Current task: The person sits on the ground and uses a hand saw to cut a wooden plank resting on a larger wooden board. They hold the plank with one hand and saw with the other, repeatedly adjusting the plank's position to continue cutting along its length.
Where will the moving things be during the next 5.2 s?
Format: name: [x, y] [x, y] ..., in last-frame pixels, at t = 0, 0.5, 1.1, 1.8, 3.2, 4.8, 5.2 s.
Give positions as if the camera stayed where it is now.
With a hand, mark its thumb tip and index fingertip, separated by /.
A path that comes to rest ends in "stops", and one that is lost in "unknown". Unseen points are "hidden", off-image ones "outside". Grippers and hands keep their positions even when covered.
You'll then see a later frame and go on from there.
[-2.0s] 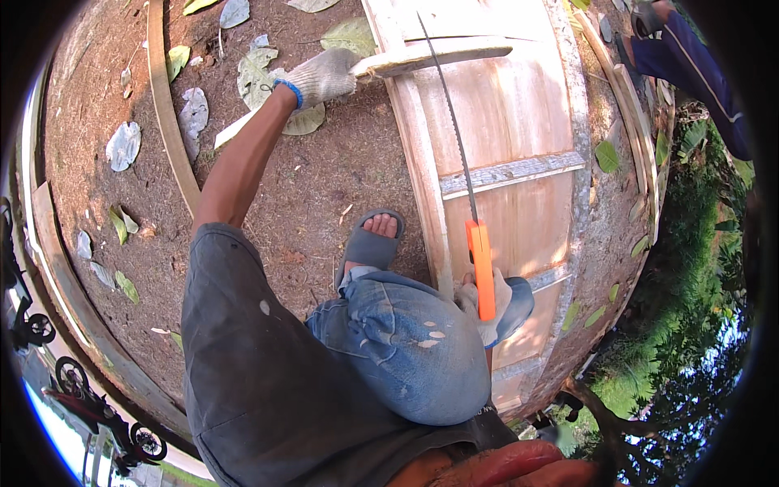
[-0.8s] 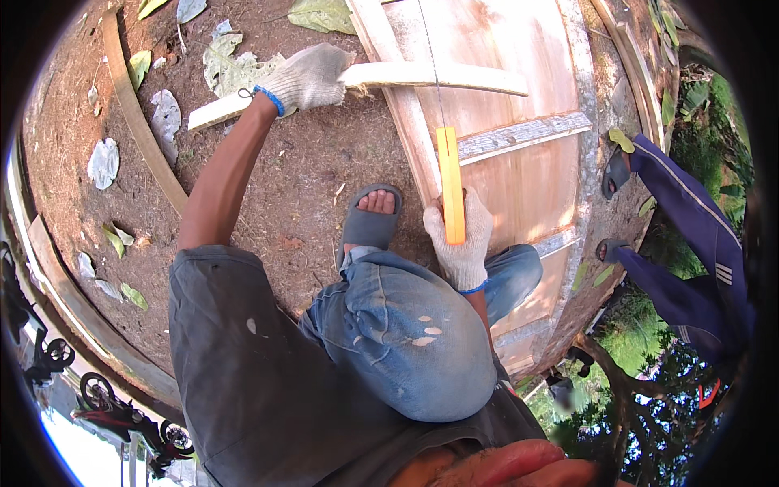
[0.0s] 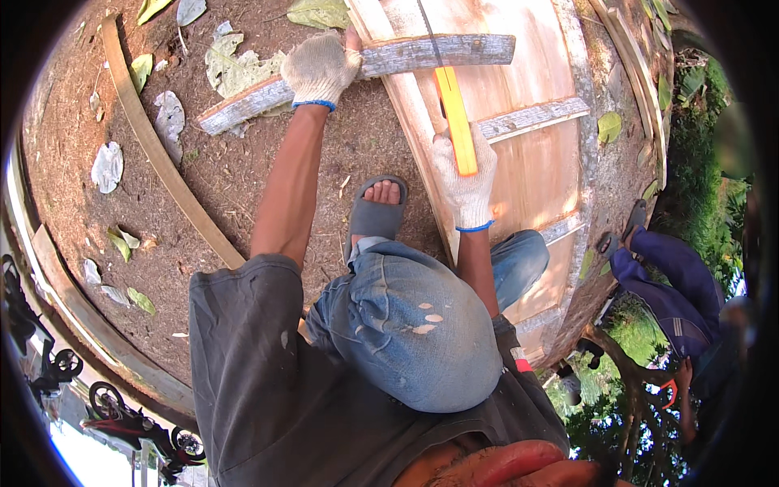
hand saw with orange handle: [446, 75] [440, 89] [438, 155] [430, 87] [472, 231] [463, 187] [470, 255]
short wooden plank with grey bark side: [363, 60] [369, 72] [363, 69] [372, 75] [370, 77] stops
left hand: [358, 34]/[338, 57] [356, 44]/[336, 63] [344, 39]/[323, 60] [345, 49]/[323, 68] [355, 49]/[341, 68] [353, 53]/[340, 72] [353, 61]/[337, 79]
right hand: [435, 142]/[446, 143] [418, 149]/[430, 145] [416, 217]/[432, 210] [417, 156]/[432, 155] [455, 270]/[461, 260] [442, 226]/[461, 225] [450, 244]/[455, 237]

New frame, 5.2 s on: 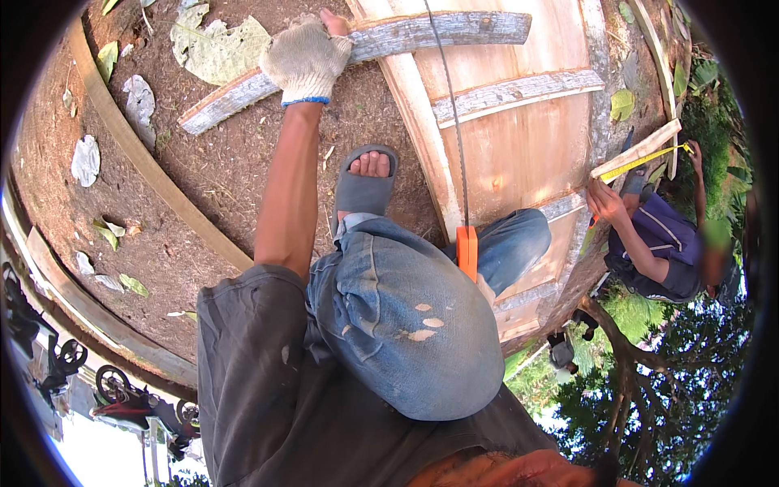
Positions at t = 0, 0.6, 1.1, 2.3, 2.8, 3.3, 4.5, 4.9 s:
hand saw with orange handle: [466, 231] [455, 174] [485, 209] [433, 101] outside [429, 196] [457, 156] [460, 203]
short wooden plank with grey bark side: [357, 41] [360, 41] [349, 26] [359, 76] [336, 5] [323, 5] [329, 6] [333, 6]
left hand: [331, 20]/[316, 40] [328, 15]/[318, 37] [313, 7]/[302, 33] [336, 44]/[325, 61] outside/[291, 5] outside/[281, 6] outside/[289, 6] outside/[289, 6]
right hand: [444, 219]/[450, 211] [438, 234]/[448, 232] [458, 260]/[474, 245] [402, 159]/[413, 156] [392, 60]/[409, 63] [409, 250]/[427, 244] [444, 202]/[448, 209] [442, 204]/[446, 194]

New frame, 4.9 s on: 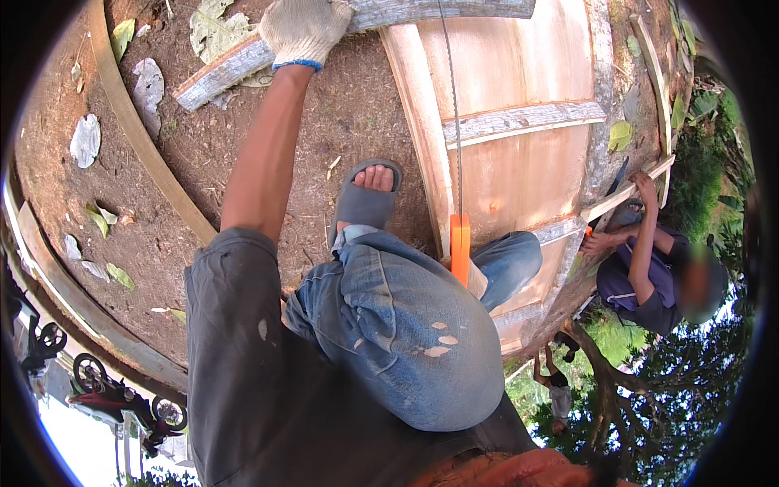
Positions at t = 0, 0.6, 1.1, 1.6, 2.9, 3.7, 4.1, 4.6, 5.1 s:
hand saw with orange handle: [460, 220] [433, 111] [431, 87] [437, 68] [458, 185] [442, 200] [453, 194] [455, 215] [458, 198]
short wooden plank with grey bark side: [359, 13] [361, 46] [363, 33] [360, 18] [360, 3] [363, 18] outside stops
left hand: outside/[315, 6] [349, 5]/[327, 28] outside/[330, 11] outside outside [363, 8]/[320, 16] [355, 20]/outside [330, 17]/outside [331, 19]/[329, 2]
right hand: [443, 221]/[448, 210] [397, 179]/[405, 174] [379, 153]/[393, 151] [401, 138]/[413, 132] [426, 240]/[441, 242] [412, 258]/[425, 259] [419, 261]/[437, 258] [424, 275]/[444, 264] [431, 253]/[445, 245]

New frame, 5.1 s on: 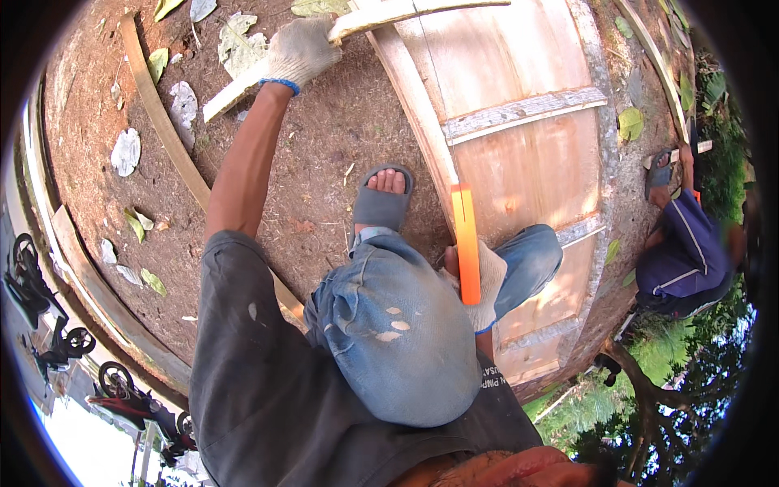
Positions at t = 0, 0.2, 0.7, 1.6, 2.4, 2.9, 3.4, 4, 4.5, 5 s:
hand saw with orange handle: [461, 192] [459, 153] [470, 176] [446, 125] [455, 200] [477, 145] [480, 186] [476, 198] [476, 190] [475, 177]
short wooden plank with grey bark side: [347, 26] [347, 27] [354, 31] [359, 53] [360, 43] [349, 32] [351, 36] [357, 46] [345, 43] [351, 45]
left hand: [334, 43]/[330, 29] [334, 45]/[331, 28] [337, 46]/[334, 32] [343, 63]/[338, 42] [352, 59]/[344, 41] [346, 54]/[333, 35] [346, 51]/[336, 35] [378, 15]/[352, 39] stops
right hand: [440, 249]/[453, 240] [439, 228]/[454, 214] [452, 228]/[461, 221] [428, 196]/[446, 185] [424, 250]/[435, 247] [465, 212]/[477, 214] [469, 241]/[477, 240] [466, 253]/[475, 255] [470, 245]/[480, 248] [461, 236]/[466, 236]

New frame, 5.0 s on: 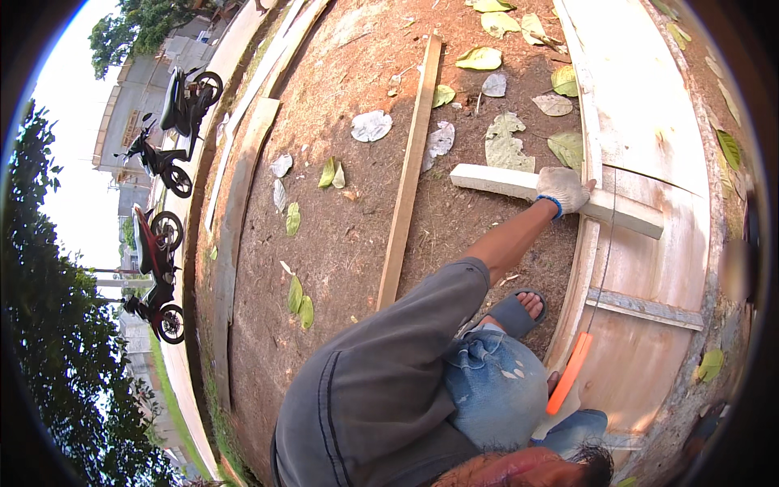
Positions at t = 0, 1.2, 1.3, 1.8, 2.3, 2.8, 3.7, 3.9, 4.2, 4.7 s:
hand saw with orange handle: [585, 338] [584, 329] [592, 308] [596, 285] [600, 274] [597, 299] [570, 357] [595, 293] [569, 336] [572, 334]
left hand: [590, 182]/[567, 192] [598, 176]/[578, 179] [599, 175]/[578, 177] [600, 176]/[578, 177] [598, 176]/[583, 180] [596, 179]/[581, 184] [601, 178]/[582, 182] [604, 174]/[583, 183] stops
right hand: [547, 377]/[549, 381] [555, 364]/[557, 376] [557, 353]/[564, 360] [564, 332]/[569, 336] [564, 326]/[573, 324] [565, 339]/[573, 339] [542, 376]/[549, 379] [566, 327]/[570, 335] [536, 358]/[546, 364] [543, 355]/[549, 362]

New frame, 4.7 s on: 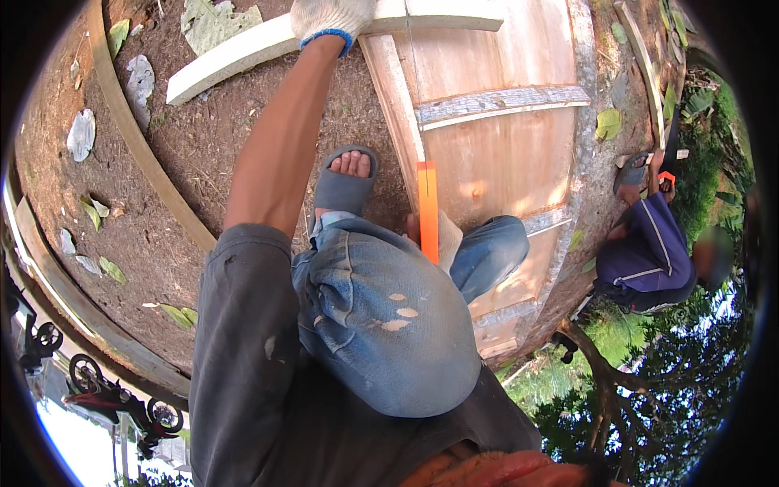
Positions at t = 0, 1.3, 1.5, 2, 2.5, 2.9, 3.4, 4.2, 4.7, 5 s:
hand saw with orange handle: [426, 168] [405, 100] [409, 84] [422, 73] [426, 88] [426, 184] [419, 198] [432, 52] [430, 45] [425, 172]
short wooden plank with grey bark side: [335, 19] [335, 35] [332, 32] [340, 31] [335, 33] [330, 36] [335, 31] [348, 20] [344, 18] [336, 17]
left hand: outside outside/[350, 5] outside/[337, 4] [326, 15]/[306, 27] [329, 14]/[310, 24] [325, 11]/[302, 29] [318, 19]/[304, 25] [326, 13]/[318, 11] [330, 9]/[337, 6] [315, 9]/[327, 6]
right hand: [407, 210]/[418, 211] [368, 164]/[385, 153] [381, 143]/[391, 143] [396, 141]/[409, 138] [409, 156]/[417, 165] [405, 221]/[415, 212] [404, 200]/[418, 181] [397, 132]/[412, 132] [405, 126]/[419, 124] [395, 207]/[412, 198]

